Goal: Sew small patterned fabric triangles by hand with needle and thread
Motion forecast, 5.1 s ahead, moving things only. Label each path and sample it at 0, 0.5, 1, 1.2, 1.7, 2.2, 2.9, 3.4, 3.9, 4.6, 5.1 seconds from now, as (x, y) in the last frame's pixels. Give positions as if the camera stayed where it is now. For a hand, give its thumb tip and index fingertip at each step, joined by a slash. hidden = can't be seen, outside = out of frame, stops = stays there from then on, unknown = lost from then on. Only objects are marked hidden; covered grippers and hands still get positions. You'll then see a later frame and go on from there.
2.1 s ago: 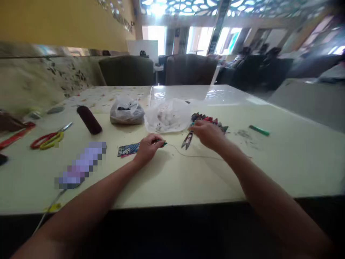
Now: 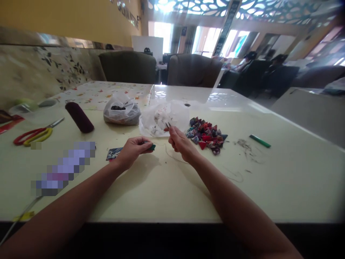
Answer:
dark red thread snips: (171, 130) (157, 140) stops
needle with long thread: (182, 160) hidden hidden hidden hidden hidden (165, 152) stops
left hand: (156, 142)/(152, 145) (152, 137)/(149, 139) stops
right hand: (167, 127)/(166, 134) (157, 139)/(156, 148) (157, 139)/(158, 148) (157, 139)/(157, 149) (156, 140)/(157, 148) (156, 142)/(157, 148) stops

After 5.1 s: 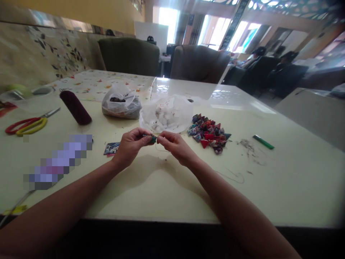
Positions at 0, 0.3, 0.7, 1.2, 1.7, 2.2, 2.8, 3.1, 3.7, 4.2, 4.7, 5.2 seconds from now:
green patterned fabric triangle: (153, 140) (153, 141) (152, 141) (154, 141) (156, 142) (154, 139) (155, 142) (158, 146) (157, 152) (153, 149) (156, 149) (155, 147)
dark red thread snips: (157, 138) (157, 138) (164, 131) (175, 137) (192, 146) stops
needle with long thread: (167, 151) (167, 151) (231, 172) stops
left hand: (154, 136)/(151, 136) (155, 137)/(151, 137) (155, 136)/(151, 136) (156, 139)/(151, 135) (157, 141)/(153, 135) (156, 141)/(153, 134) (156, 142)/(155, 140) (155, 146)/(153, 147) (156, 148)/(154, 154) (154, 145)/(153, 151) (156, 146)/(152, 150) (155, 143)/(152, 146)
right hand: (156, 137)/(160, 145) (155, 138)/(160, 145) (163, 131)/(167, 139) (168, 136)/(167, 133) (182, 129)/(181, 129) (159, 139)/(156, 140) (159, 140)/(157, 144) (162, 140)/(161, 146) (160, 144)/(158, 150) (159, 147)/(158, 150) (159, 146)/(161, 151) (159, 145)/(160, 148)

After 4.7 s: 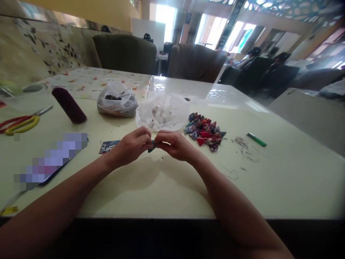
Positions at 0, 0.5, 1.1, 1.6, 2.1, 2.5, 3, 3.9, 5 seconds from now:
green patterned fabric triangle: (152, 147) (151, 145) (152, 145) (154, 143) (152, 145) (152, 145) (152, 145) (152, 145) (154, 139)
left hand: (152, 144)/(149, 148) (151, 141)/(148, 144) (152, 144)/(147, 146) (152, 142)/(151, 142) (152, 142)/(149, 145) (152, 143)/(146, 145) (152, 143)/(145, 144) (151, 142)/(150, 143) (148, 134)/(148, 135)
right hand: (156, 144)/(157, 149) (155, 143)/(157, 146) (157, 143)/(160, 148) (160, 142)/(162, 145) (158, 143)/(159, 146) (158, 143)/(159, 146) (158, 142)/(158, 145) (154, 142)/(157, 144) (158, 137)/(160, 140)

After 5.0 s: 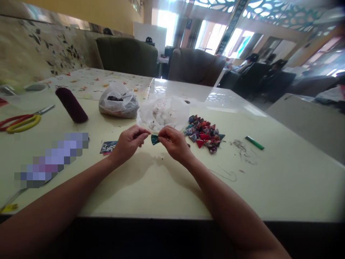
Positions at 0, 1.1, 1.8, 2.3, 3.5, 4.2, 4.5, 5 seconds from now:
green patterned fabric triangle: (155, 140) (151, 140) (150, 141) (151, 141) (151, 140) (149, 143) (150, 146) (152, 148)
left hand: (149, 134)/(149, 135) (153, 138)/(150, 136) (155, 139)/(151, 138) (156, 141)/(152, 137) (151, 137)/(150, 138) (152, 139)/(151, 142) (154, 142)/(153, 145) (155, 144)/(152, 148)
right hand: (159, 138)/(161, 141) (157, 137)/(157, 137) (155, 139)/(155, 142) (156, 139)/(159, 143) (158, 135)/(157, 137) (153, 141)/(155, 144) (153, 144)/(158, 147) (155, 149)/(158, 150)

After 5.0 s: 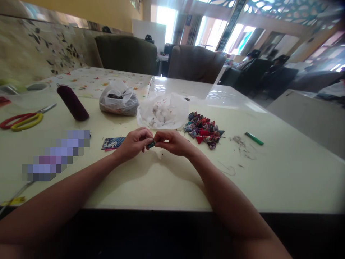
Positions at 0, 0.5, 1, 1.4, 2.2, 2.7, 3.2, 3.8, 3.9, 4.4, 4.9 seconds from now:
needle with long thread: (225, 168) (225, 168) (225, 168) (225, 168) (225, 168) (225, 168) (225, 168) (225, 168) (225, 168) (197, 159) (193, 160)
right hand: (155, 144)/(158, 145) (157, 135)/(160, 136) (155, 136)/(158, 140) (154, 136)/(158, 141) (155, 136)/(158, 140) (155, 137)/(158, 141) (158, 132)/(159, 138) (160, 128)/(163, 133) (176, 118)/(176, 123) (223, 163)/(222, 162) (223, 156)/(222, 156)

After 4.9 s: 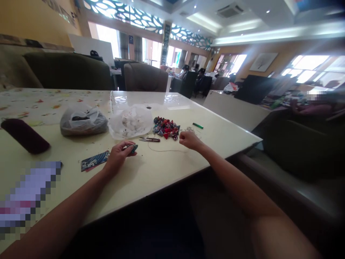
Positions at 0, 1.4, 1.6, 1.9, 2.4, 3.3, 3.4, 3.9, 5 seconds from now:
green patterned fabric triangle: (134, 148) (114, 177) (133, 162) (128, 150) (121, 148) stops
needle with long thread: (165, 150) hidden hidden (165, 176) (154, 170) stops
left hand: (135, 145)/(132, 146) (116, 173)/(116, 176) (135, 158)/(133, 160) (129, 145)/(128, 147) (123, 144)/(122, 145) (126, 147)/(124, 148) stops

